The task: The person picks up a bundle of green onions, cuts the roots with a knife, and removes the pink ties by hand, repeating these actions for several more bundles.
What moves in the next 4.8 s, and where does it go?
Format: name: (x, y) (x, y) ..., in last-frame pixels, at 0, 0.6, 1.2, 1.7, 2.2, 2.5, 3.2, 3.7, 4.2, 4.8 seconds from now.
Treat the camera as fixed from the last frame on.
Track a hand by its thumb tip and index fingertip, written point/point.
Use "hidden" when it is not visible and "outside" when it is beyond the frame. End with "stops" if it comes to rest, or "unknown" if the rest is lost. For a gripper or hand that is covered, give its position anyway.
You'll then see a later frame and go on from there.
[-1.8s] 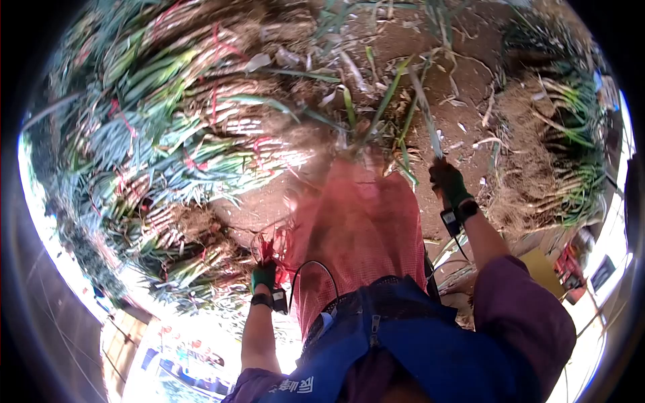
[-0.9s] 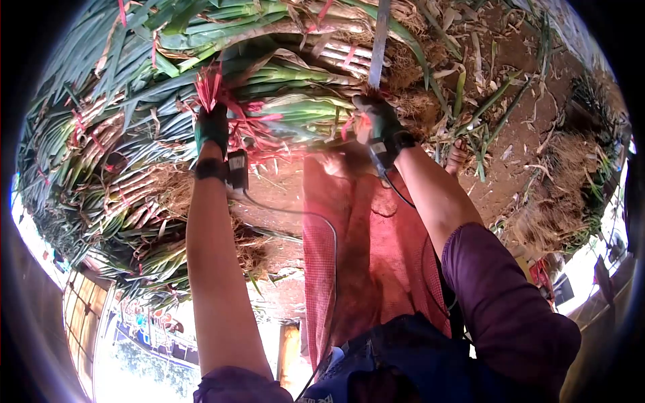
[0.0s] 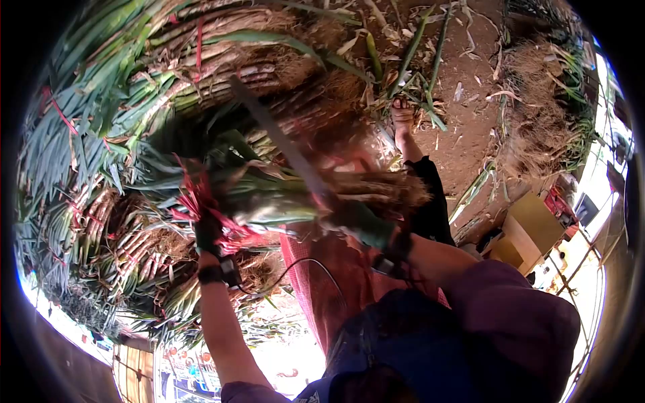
long knife: (287, 149) (560, 60) (609, 137) (609, 197) (599, 190) (576, 176) (589, 171) (581, 174) (573, 182) (559, 197)
bunch of pink ties: (202, 207) (369, 157) hidden hidden (617, 172) (586, 133) (587, 154) (590, 134) (582, 163) (578, 154)
bundle of green onions: (277, 196) (474, 103) (586, 117) (606, 152) (600, 164) (573, 148) (575, 152) (569, 147) stops
left hand: (213, 218)/(211, 209) (401, 87)/(336, 81) unknown
right hand: (323, 222)/(329, 226) (554, 191)/(543, 182) (607, 187)/(600, 183) (609, 206)/(607, 202) (599, 184)/(597, 180) (573, 166)/(574, 164) (590, 164)/(588, 163) (581, 176)/(578, 176) (577, 195)/(572, 196) (565, 203)/(560, 202)

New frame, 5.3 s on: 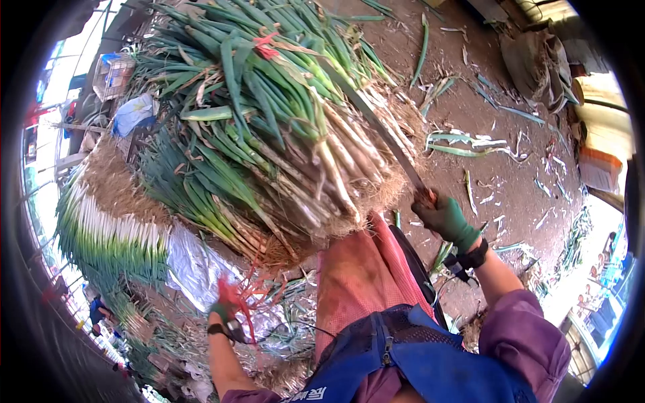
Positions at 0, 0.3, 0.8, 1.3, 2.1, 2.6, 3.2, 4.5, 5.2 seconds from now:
long knife: (378, 126) (333, 87) (308, 61) (295, 89) (323, 172) (297, 236) (359, 305) (407, 375) (422, 354)
bunch of pink ties: (237, 297) (192, 133) (213, 89) (214, 96) (195, 257) (297, 334) (451, 335) (489, 333) (452, 342)
left hand: (237, 294)/(231, 289) (196, 145)/(197, 146) (221, 96)/(212, 88) (221, 101)/(216, 101) (183, 271)/(187, 264) (302, 339)/(293, 333) (454, 333)/(453, 329) (491, 336)/(493, 330) (453, 344)/(455, 340)
right hand: (416, 207)/(419, 202) (374, 148)/(378, 146) (358, 94)/(368, 98) (304, 113)/(310, 116) (364, 235)/(369, 232) (360, 258)/(366, 255) (397, 295)/(400, 296) (423, 368)/(421, 365) (430, 350)/(430, 348)

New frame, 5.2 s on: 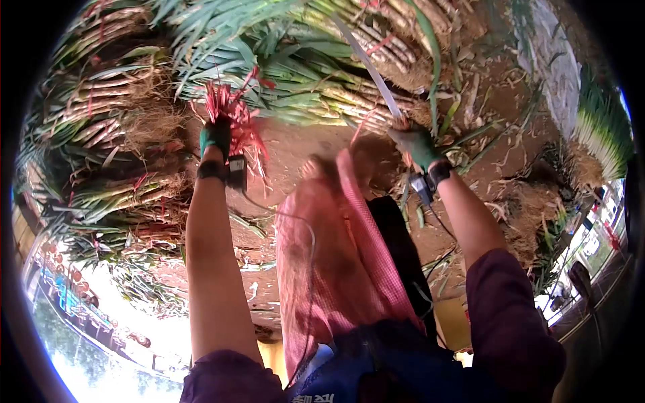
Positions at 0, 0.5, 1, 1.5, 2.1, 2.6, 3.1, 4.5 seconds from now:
long knife: (373, 76) (361, 75) (374, 75) (486, 180) (559, 262) (563, 273) (573, 271) (542, 251)
bunch of pink ties: (227, 113) (247, 89) (241, 121) (264, 237) (478, 274) (592, 233) (613, 203) (564, 239)
bundle of green onions: (307, 99) (315, 100) (312, 108) (370, 209) (516, 276) (565, 270) (589, 252) (554, 247)
left hand: (227, 115)/(222, 123) (244, 82)/(238, 87) (251, 134)/(250, 131) (264, 240)/(267, 225) (469, 286)/(481, 262) (581, 255)/(578, 252) (612, 207)/(609, 201) (561, 242)/(562, 235)
right hand: (391, 129)/(394, 132) (365, 111)/(366, 106) (373, 123)/(377, 125) (460, 226)/(462, 233) (527, 303)/(523, 305) (548, 302)/(544, 303) (567, 287)/(566, 289) (547, 244)/(546, 243)

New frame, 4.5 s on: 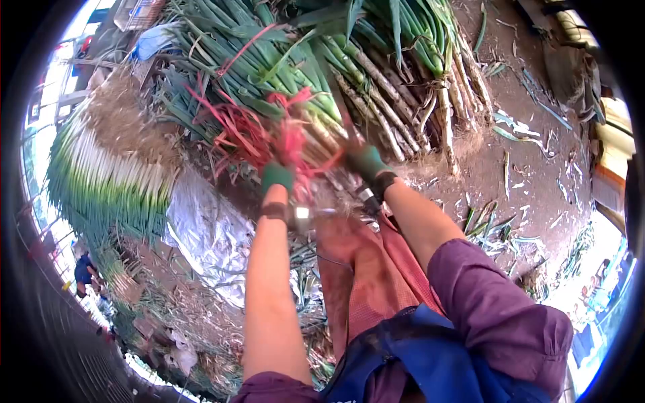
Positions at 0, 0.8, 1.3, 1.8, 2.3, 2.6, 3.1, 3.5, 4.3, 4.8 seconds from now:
long knife: (338, 101) (394, 191) (403, 200) (387, 155) (305, 87) (286, 66) (284, 66) (378, 70) (335, 195) (340, 246)
bunch of pink ties: (267, 141) (302, 161) (304, 159) (311, 270) (225, 74) (244, 58) (234, 78) (230, 92) (291, 316) (382, 336)
bundle of green onions: (287, 91) (290, 105) stops
left hand: (294, 157)/(281, 158) (330, 175)/(326, 168) (330, 173)/(319, 167) (309, 287)/(312, 287) (225, 86)/(219, 76) (239, 67)/(232, 62) (237, 86)/(239, 81) (229, 99)/(229, 103) (301, 331)/(299, 327) (394, 341)/(398, 337)
right hand: (343, 152)/(345, 150) (422, 240)/(427, 237) (428, 261)/(431, 261) (417, 229)/(419, 226) (342, 137)/(349, 141) (310, 100)/(318, 106) (300, 94)/(309, 101) (368, 147)/(366, 143) (376, 246)/(383, 244) (388, 265)/(394, 260)

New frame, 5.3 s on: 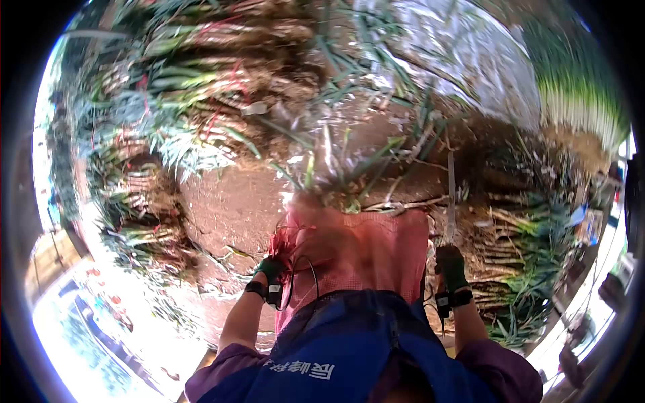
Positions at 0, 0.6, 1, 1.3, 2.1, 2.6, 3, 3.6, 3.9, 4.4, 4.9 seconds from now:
long knife: (451, 201) (288, 91) (232, 39) (233, 43) (212, 56) (226, 63) (295, 72) (382, 209) (438, 276) (491, 354) (493, 311)
bunch of pink ties: (280, 252) (166, 185) (141, 120) (145, 109) (153, 105) (160, 130) (185, 155) (200, 151) (265, 146) (556, 283) (550, 306)
bundle of thick green onions: (192, 83) (192, 83) (192, 83) (192, 83) (184, 89) (195, 112) (238, 137) (284, 206) (352, 236) (508, 312) (518, 301)
left hand: (284, 269)/(285, 263) (161, 183)/(161, 182) (136, 122)/(135, 123) (139, 107)/(137, 111) (152, 107)/(151, 107) (162, 136)/(163, 132) (187, 160)/(189, 158) (195, 153)/(201, 156) (261, 153)/(266, 154) (558, 282)/(557, 281) (543, 308)/(545, 300)
right hand: (439, 250)/(439, 250) (290, 143)/(296, 147) (227, 70)/(232, 74) (224, 70)/(229, 70) (205, 78)/(213, 77) (226, 95)/(229, 99) (282, 130)/(289, 132) (325, 277)/(332, 284) (391, 317)/(389, 316) (466, 362)/(462, 361) (491, 295)/(493, 294)

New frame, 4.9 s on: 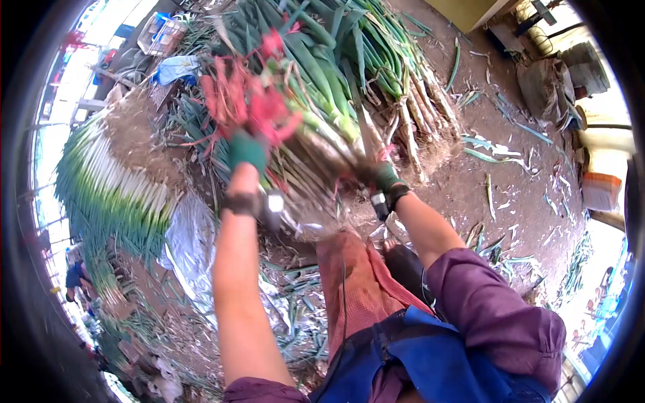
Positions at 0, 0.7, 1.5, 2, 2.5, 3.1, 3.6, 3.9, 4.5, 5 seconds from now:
long knife: (365, 121) (417, 203) (437, 197) (360, 97) (297, 56) (336, 103) (364, 128) (369, 130) (368, 241) (390, 310)
bunch of pink ties: (245, 109) (329, 182) (345, 172) (245, 253) (244, 67) (238, 79) (189, 189) (215, 278) (438, 345) (480, 334)
bundle of thick green onions: (312, 96) (313, 111) stops
left hand: (265, 126)/(256, 130) (337, 196)/(334, 182) (354, 182)/(341, 170) (235, 248)/(230, 251) (245, 72)/(237, 67) (243, 83)/(239, 85) (164, 191)/(172, 190) (199, 297)/(206, 294) (438, 349)/(447, 345) (486, 332)/(488, 330)
right hand: (356, 169)/(352, 160) (444, 255)/(449, 253) (462, 235)/(465, 235) (407, 161)/(405, 157) (319, 75)/(325, 83) (360, 150)/(361, 151) (386, 178)/(387, 180) (401, 189)/(403, 188) (420, 239)/(426, 237) (425, 296)/(434, 296)

